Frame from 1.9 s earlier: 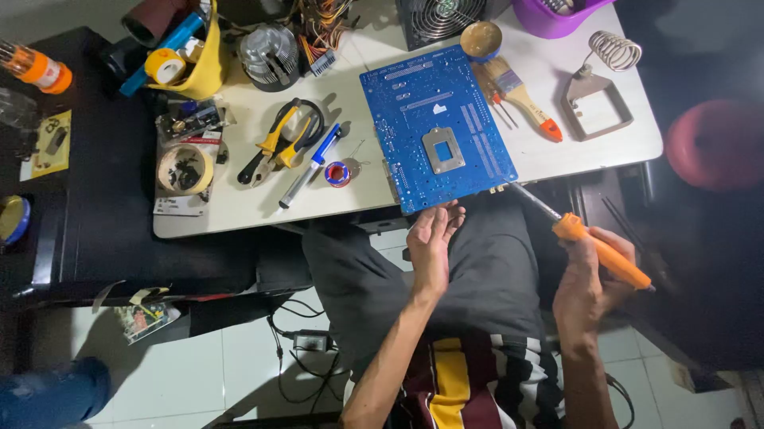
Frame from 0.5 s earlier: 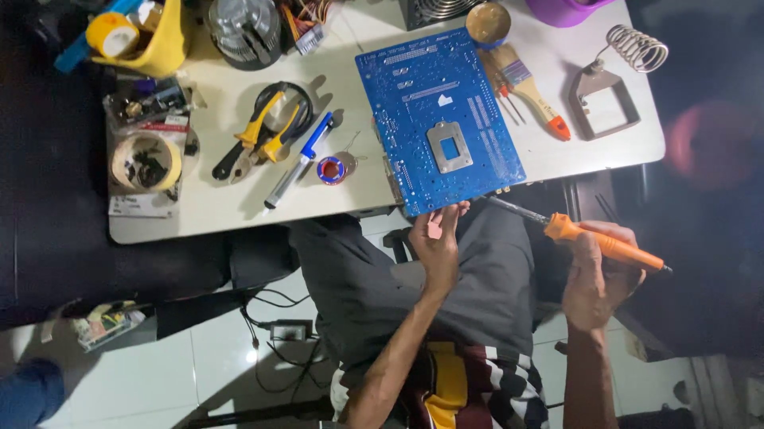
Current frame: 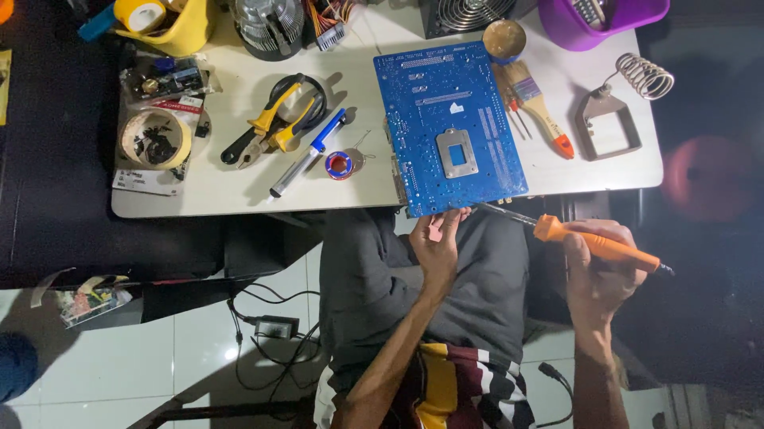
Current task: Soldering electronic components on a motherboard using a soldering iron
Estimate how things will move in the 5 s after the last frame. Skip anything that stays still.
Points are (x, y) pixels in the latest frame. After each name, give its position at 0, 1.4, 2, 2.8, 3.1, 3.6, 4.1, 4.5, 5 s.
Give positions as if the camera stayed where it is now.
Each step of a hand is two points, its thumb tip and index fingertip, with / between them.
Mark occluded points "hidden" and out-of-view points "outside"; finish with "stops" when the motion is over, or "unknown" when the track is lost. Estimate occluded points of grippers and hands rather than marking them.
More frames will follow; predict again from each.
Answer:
orange soldering iron: (563, 232) (553, 220) (551, 220) (545, 206) (536, 195) (528, 187) (527, 185) (526, 185) (542, 196)
right hand: (576, 231)/(577, 231) (553, 214)/(560, 214) (552, 213)/(562, 211) (536, 197)/(562, 202) (526, 184)/(541, 193) (508, 183)/(535, 187) (506, 185)/(524, 195) (506, 184)/(529, 190) (532, 185)/(543, 194)

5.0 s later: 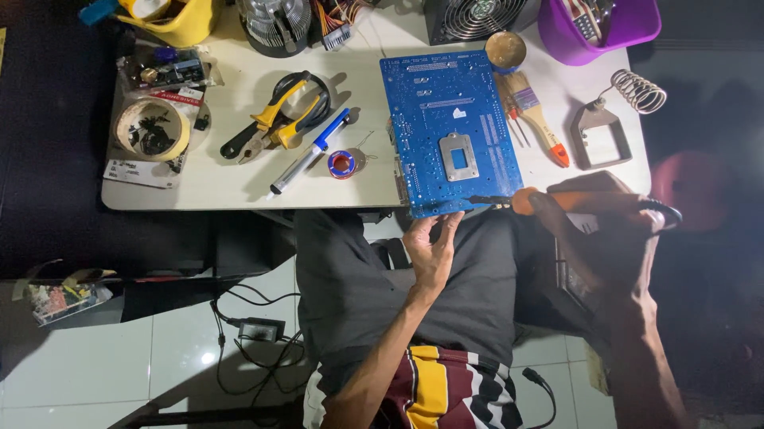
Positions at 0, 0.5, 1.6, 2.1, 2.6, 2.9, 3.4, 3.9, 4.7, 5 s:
orange soldering iron: (547, 201) (544, 208) (546, 203) (542, 199) (521, 217) (544, 226) (550, 237) (543, 246) (545, 254) (541, 254)
right hand: (538, 190)/(547, 199) (538, 198)/(547, 203) (542, 191)/(548, 198) (537, 189)/(552, 192) (605, 219)/(622, 221) (565, 205)/(588, 218) (559, 229)/(560, 233) (550, 235)/(550, 240) (553, 246)/(555, 252) (551, 246)/(554, 250)

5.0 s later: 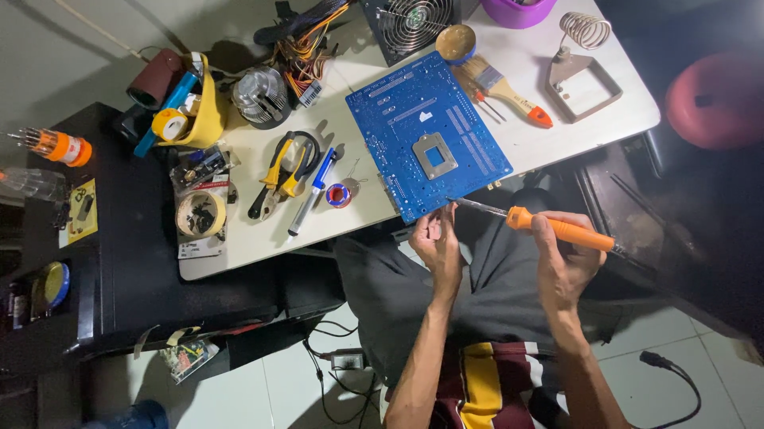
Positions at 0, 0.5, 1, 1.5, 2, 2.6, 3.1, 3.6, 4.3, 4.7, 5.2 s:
orange soldering iron: (532, 223) (532, 223) (532, 223) (532, 221) (533, 218) (532, 217) (533, 216) (532, 214) (530, 214) (524, 215) (519, 213)
right hand: (539, 212)/(544, 215) (536, 211)/(538, 213) (538, 212)/(541, 214) (540, 209)/(541, 213) (540, 207)/(541, 211) (539, 207)/(540, 212) (539, 204)/(540, 211) (536, 202)/(536, 208) (537, 204)/(539, 212) (531, 206)/(537, 214) (522, 206)/(530, 212)

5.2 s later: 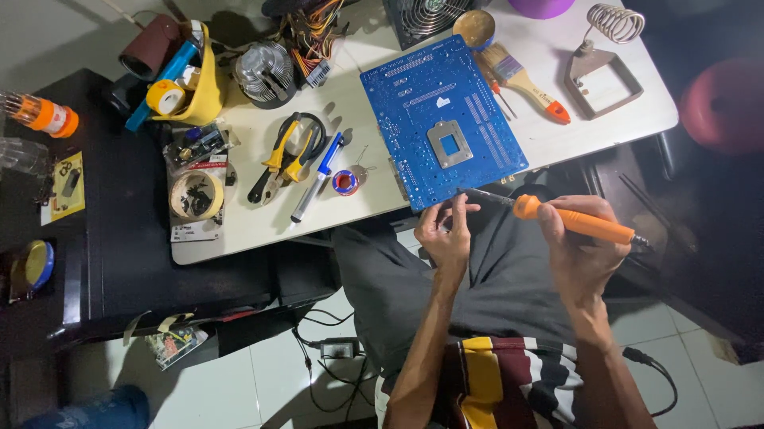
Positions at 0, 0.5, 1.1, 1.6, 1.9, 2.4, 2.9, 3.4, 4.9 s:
orange soldering iron: (542, 211) (538, 207) (538, 206) (536, 204) (529, 194) (519, 174) (513, 165) (517, 166) (552, 199)
right hand: (547, 204)/(553, 211) (536, 197)/(548, 201) (537, 198)/(549, 201) (535, 195)/(548, 200) (518, 185)/(536, 194) (503, 173)/(524, 174) (491, 170)/(536, 198) (497, 173)/(517, 180) (560, 186)/(563, 196)

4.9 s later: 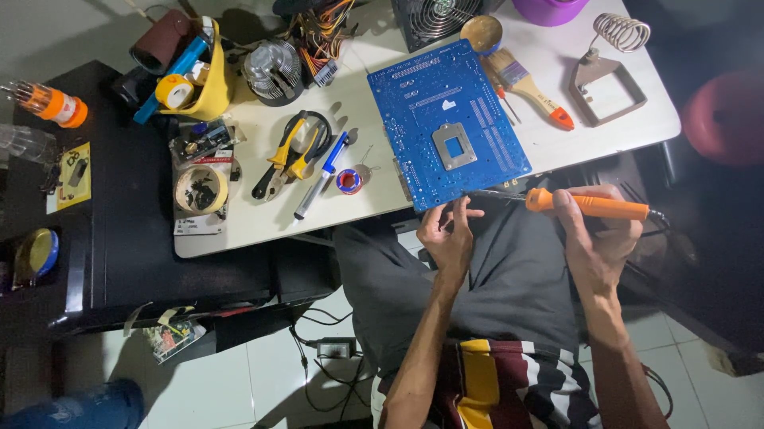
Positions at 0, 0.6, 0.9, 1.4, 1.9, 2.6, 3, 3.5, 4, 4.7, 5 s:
orange soldering iron: (554, 203) (549, 208) (550, 227) (518, 254) (515, 255) (508, 260) (505, 260) (525, 257) (535, 243) (537, 238) (541, 233)
right hand: (562, 190)/(565, 200) (560, 196)/(559, 206) (555, 226)/(561, 225) (509, 259)/(522, 253) (505, 261)/(516, 257) (500, 266)/(505, 266) (499, 268)/(500, 270) (516, 261)/(526, 260) (529, 246)/(540, 241) (536, 235)/(543, 234) (544, 227)/(547, 230)

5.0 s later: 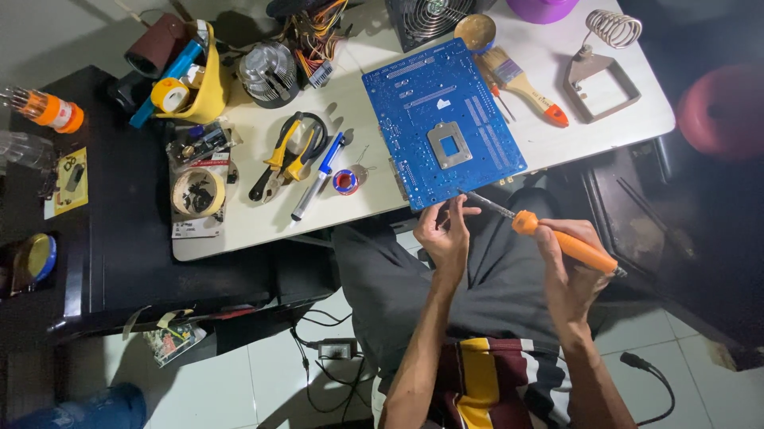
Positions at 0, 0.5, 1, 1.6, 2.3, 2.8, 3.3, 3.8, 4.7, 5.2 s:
orange soldering iron: (538, 229) (540, 224) (543, 222) (545, 219) (545, 220) (543, 221) (544, 221) (545, 220) (572, 224) (570, 226)
left hand: (457, 199)/(458, 198) (459, 198)/(457, 193) (459, 215)/(451, 210) (457, 192)/(450, 169) (460, 190)/(453, 163) (458, 191)/(453, 163) (457, 191)/(456, 167) (456, 191)/(455, 167) (471, 222)/(470, 215) (459, 202)/(463, 200)
right hand: (541, 223)/(545, 225) (545, 217)/(548, 220) (546, 215)/(551, 216) (548, 209)/(552, 209) (546, 209)/(550, 208) (546, 215)/(550, 215) (547, 213)/(549, 214) (548, 212)/(552, 212) (582, 220)/(579, 222) (578, 223)/(576, 223)

